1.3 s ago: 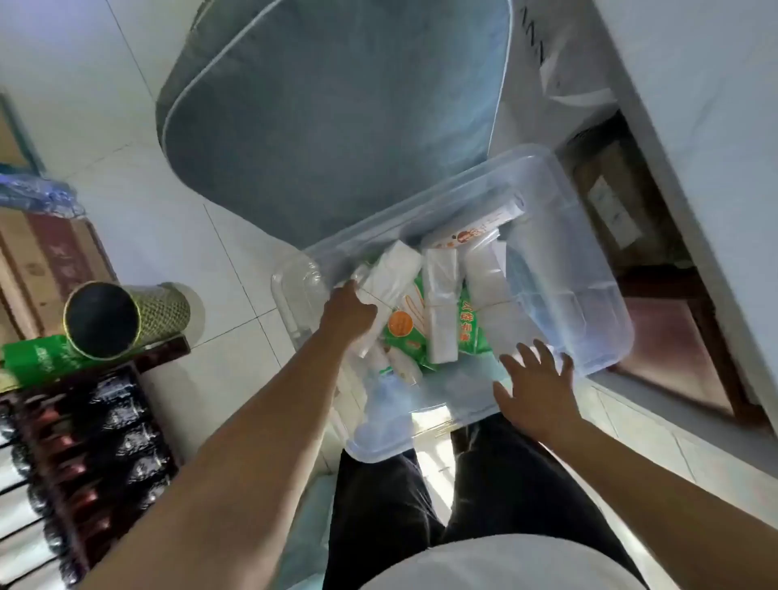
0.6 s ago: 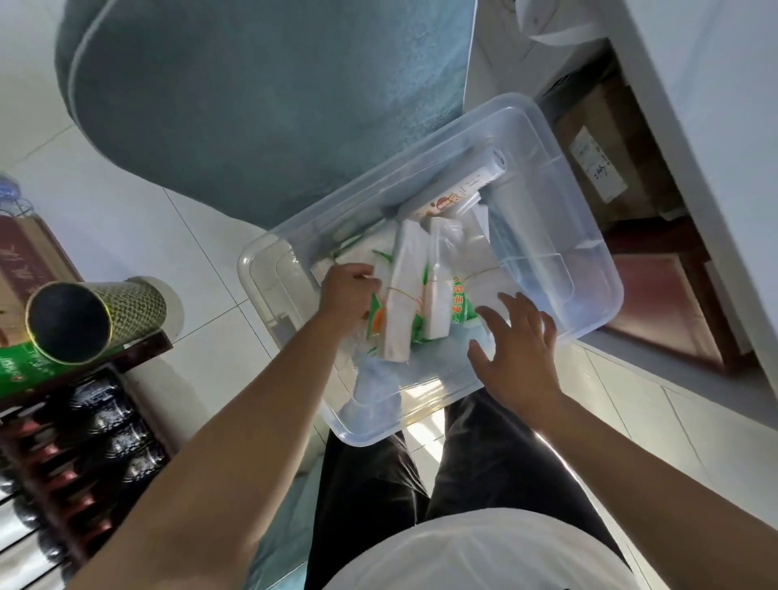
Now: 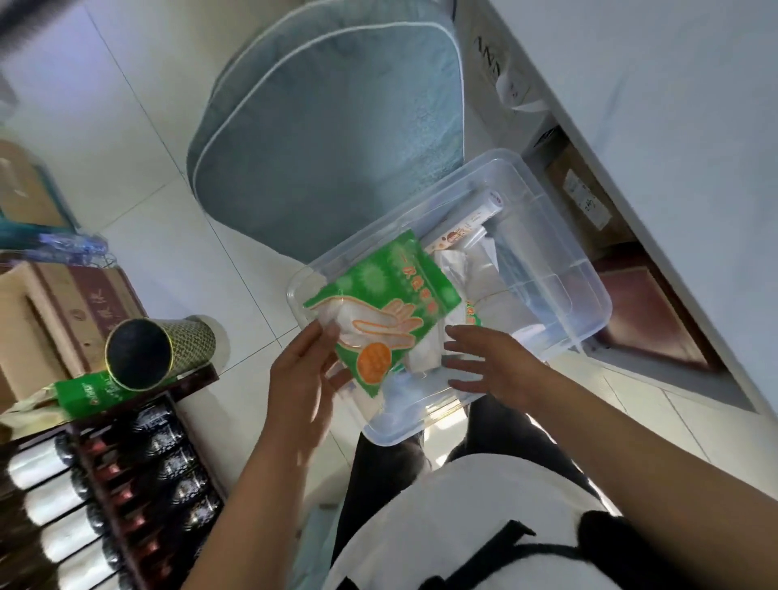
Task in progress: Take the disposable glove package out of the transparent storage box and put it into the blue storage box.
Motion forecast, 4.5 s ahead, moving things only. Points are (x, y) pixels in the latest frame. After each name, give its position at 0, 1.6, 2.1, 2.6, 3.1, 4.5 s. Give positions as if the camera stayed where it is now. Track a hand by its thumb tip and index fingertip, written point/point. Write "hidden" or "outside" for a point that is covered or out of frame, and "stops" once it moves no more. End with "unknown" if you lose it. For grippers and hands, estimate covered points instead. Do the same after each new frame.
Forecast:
green disposable glove package: (383, 310) (533, 355) (520, 321) (561, 263) (763, 197) outside
green disposable glove package: hidden (400, 318) (411, 319) (401, 268) outside outside
left hand: (341, 331)/(347, 318) (394, 330)/(396, 332) (405, 324)/(404, 322) (341, 298)/(332, 303) (661, 57)/(702, 43) (721, 193)/(741, 156)
right hand: (443, 336)/(443, 335) (544, 359)/(540, 351) (532, 325)/(528, 318) (583, 280)/(584, 269) outside outside

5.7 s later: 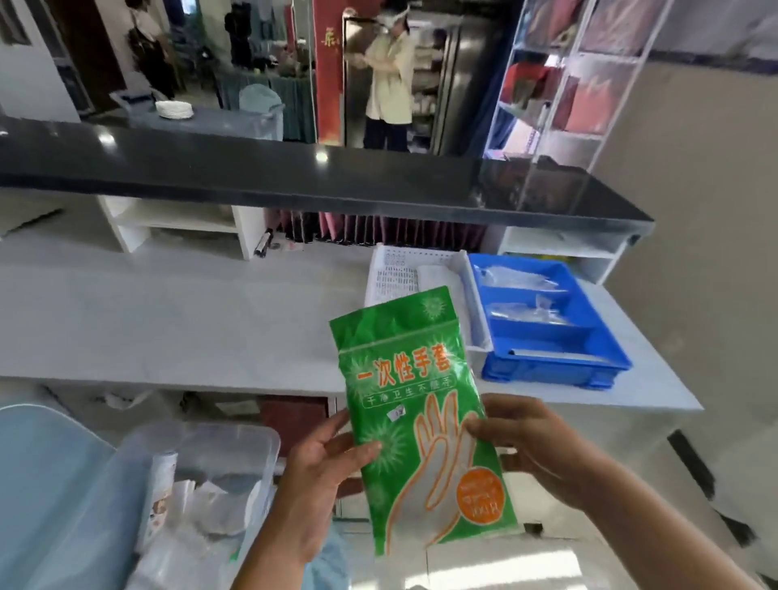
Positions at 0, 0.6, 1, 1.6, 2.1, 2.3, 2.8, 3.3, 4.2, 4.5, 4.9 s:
green disposable glove package: hidden hidden hidden (642, 267) (611, 229) (563, 223) hidden hidden hidden hidden hidden
green disposable glove package: (419, 420) (560, 335) (571, 301) (641, 286) (601, 249) (553, 241) (506, 271) (518, 262) stops
left hand: (386, 451)/(376, 407) (580, 346)/(544, 313) (585, 307)/(561, 287) (542, 274)/(533, 267) (542, 278)/(519, 286) (549, 281)/(521, 295) (553, 286)/(532, 293) (534, 288)/(527, 281) (536, 278)/(519, 270) (591, 318)/(551, 302) (592, 424)/(536, 415)
right hand: (468, 422)/(455, 421) (631, 337)/(615, 324) (631, 298)/(624, 288) (676, 274)/(665, 262) (644, 236)/(633, 224) (598, 227)/(589, 219) (540, 251)/(518, 244) (545, 288)/(537, 284) (565, 277)/(558, 269) (600, 317)/(579, 301) (606, 368)/(557, 355)

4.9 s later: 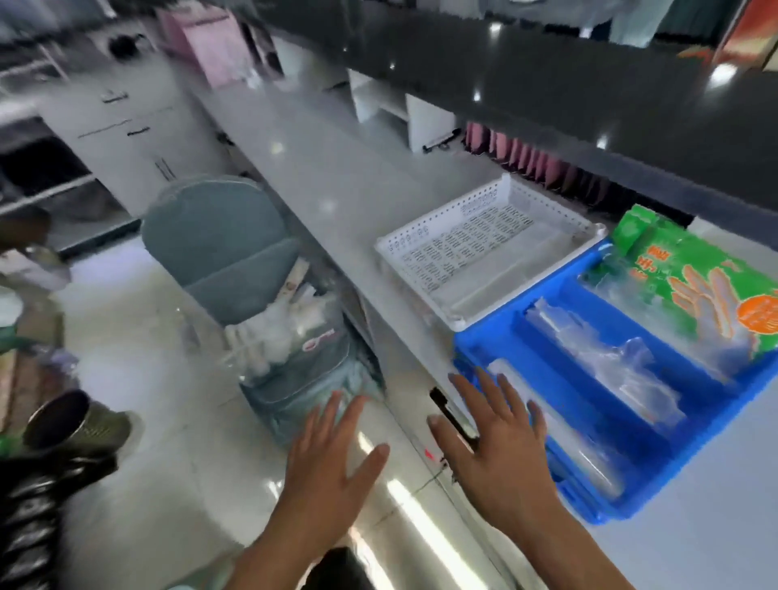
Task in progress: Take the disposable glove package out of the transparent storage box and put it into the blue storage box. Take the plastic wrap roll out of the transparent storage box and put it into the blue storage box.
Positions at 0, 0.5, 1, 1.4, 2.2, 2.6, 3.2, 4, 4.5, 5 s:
plastic wrap roll with orange print: hidden (243, 342) (243, 342) (243, 342) (245, 337) (251, 348) (222, 311) (189, 264) (191, 316) (306, 399)
plastic wrap roll with orange print: (292, 282) (292, 282) (292, 282) (292, 282) (292, 282) (292, 282) (285, 268) (245, 265) (228, 388) outside
left hand: (386, 442)/(366, 387) (199, 423)/(197, 387) (181, 364)/(180, 351) (200, 295)/(196, 289) (240, 328)/(235, 331) (255, 334)/(245, 344) (226, 305)/(219, 302) (191, 267)/(190, 246) (178, 317)/(204, 293) (300, 401)/(319, 365)
right hand: (439, 410)/(453, 371) (225, 408)/(257, 377) (228, 334)/(251, 324) (239, 288)/(254, 286) (266, 295)/(285, 294) (281, 278)/(299, 286) (273, 262)/(285, 263) (227, 260)/(242, 248) (212, 373)/(227, 361) outside/(382, 586)

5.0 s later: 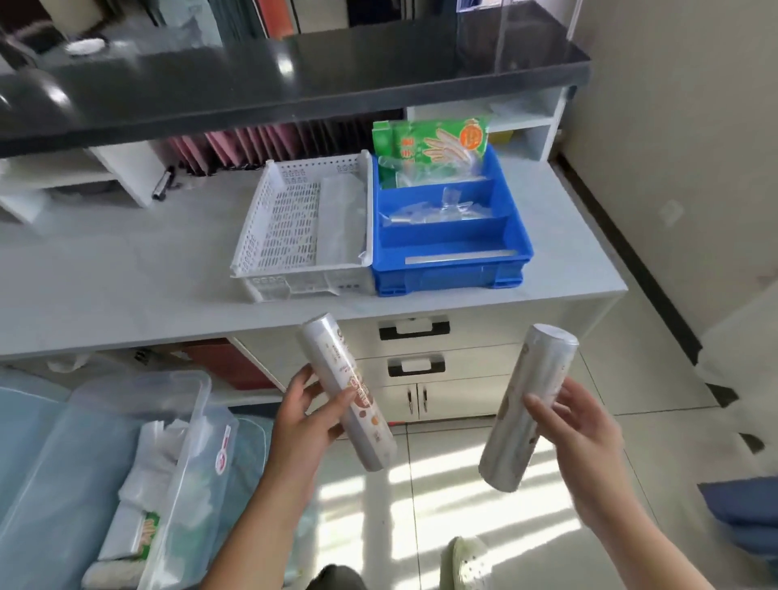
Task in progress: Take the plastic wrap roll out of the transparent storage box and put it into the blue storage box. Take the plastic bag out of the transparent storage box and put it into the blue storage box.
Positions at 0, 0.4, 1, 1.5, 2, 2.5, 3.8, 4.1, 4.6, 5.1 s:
plastic wrap roll with orange print: (349, 392) (351, 258) (355, 181) (444, 214) (468, 233) (473, 234) (467, 229) (467, 229) hidden hidden
plastic wrap roll with orange print: (528, 408) (500, 221) (438, 228) hidden hidden hidden hidden (430, 221) hidden hidden
left hand: (349, 397)/(328, 362) (349, 254)/(338, 233) (351, 176)/(354, 164) (449, 216)/(466, 177) (475, 237)/(491, 211) (481, 239)/(498, 212) (392, 278)/(371, 239) (327, 336)/(276, 288) (210, 517)/(149, 524) (114, 508)/(72, 528)
right hand: (524, 406)/(527, 379) (493, 251)/(503, 209) (458, 241)/(451, 235) (518, 230)/(523, 217) (497, 263)/(507, 245) (524, 234)/(531, 218) (484, 260)/(475, 219) (349, 317)/(349, 275) (227, 484)/(214, 446) (150, 447)/(147, 434)

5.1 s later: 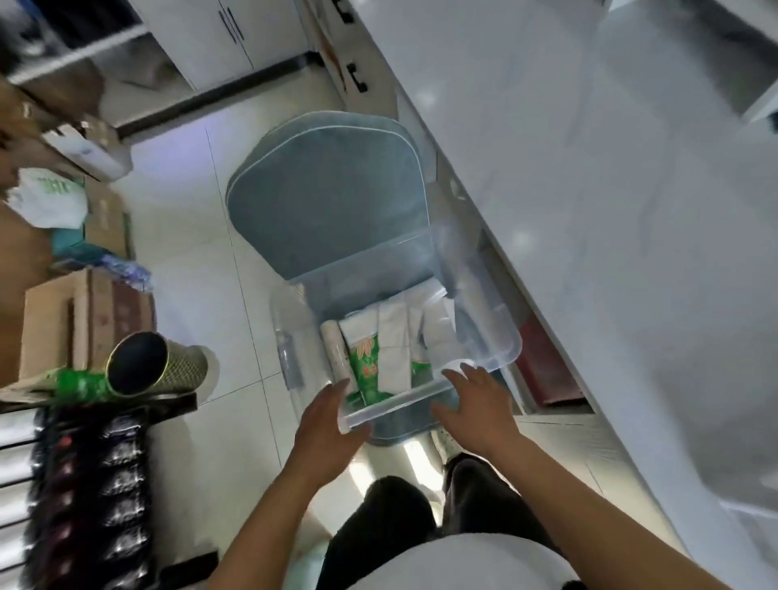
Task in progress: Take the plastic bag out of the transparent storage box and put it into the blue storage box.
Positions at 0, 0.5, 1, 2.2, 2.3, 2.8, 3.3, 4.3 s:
wide bundle of folded plastic bags: (393, 347) (393, 347) (386, 333) (462, 390) (462, 394) (448, 367) (421, 304) outside
narrow bundle of folded plastic bags: (415, 335) (415, 335) (415, 335) (404, 345) (404, 347) (380, 328) (370, 328) hidden
left hand: (373, 421)/(347, 378) (413, 362)/(379, 347) (406, 344)/(376, 326) (405, 346)/(389, 343) (405, 348)/(393, 347) (382, 334)/(379, 328) (369, 322)/(377, 310) outside/(534, 559)
right hand: (432, 402)/(441, 369) (437, 384)/(445, 370) (438, 372)/(446, 356) (470, 390)/(472, 384) (471, 394)/(473, 386) (462, 367)/(456, 352) (432, 296)/(425, 289) outside/(531, 584)

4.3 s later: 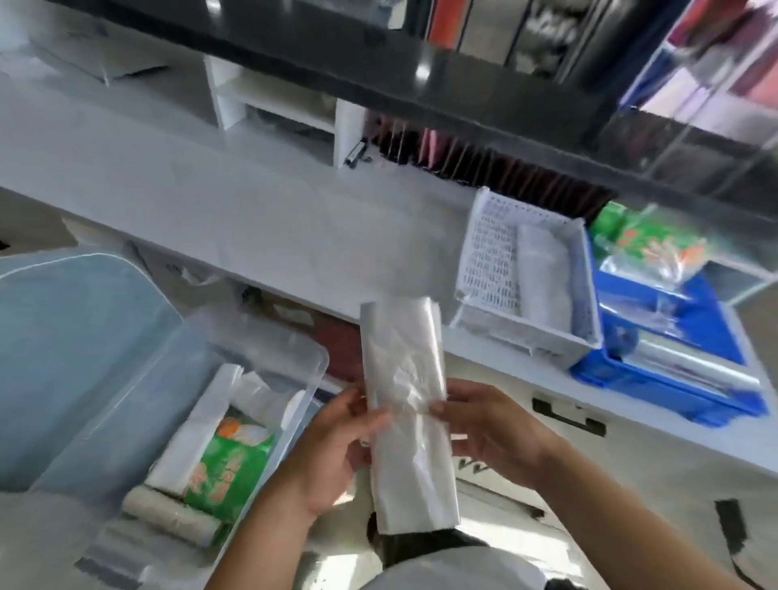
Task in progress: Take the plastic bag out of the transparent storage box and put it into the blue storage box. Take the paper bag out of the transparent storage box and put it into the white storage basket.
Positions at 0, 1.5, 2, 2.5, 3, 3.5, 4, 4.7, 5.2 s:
wide bundle of folded plastic bags: (408, 414) (747, 252) (679, 249) (635, 302) (644, 298) (653, 301) (653, 301) hidden hidden
left hand: (399, 416)/(402, 383) (725, 256)/(728, 233) (618, 288)/(597, 252) (598, 318)/(590, 279) (597, 319)/(589, 280) (597, 315)/(592, 283) (613, 316)/(603, 284) (331, 456)/(286, 415) (243, 492)/(196, 478)
right hand: (429, 412)/(413, 400) (767, 262)/(743, 244) (710, 265)/(702, 252) (652, 299)/(631, 291) (660, 282)/(649, 275) (639, 299)/(641, 279) (648, 289)/(647, 270) (367, 461)/(363, 408) (276, 441)/(268, 408)

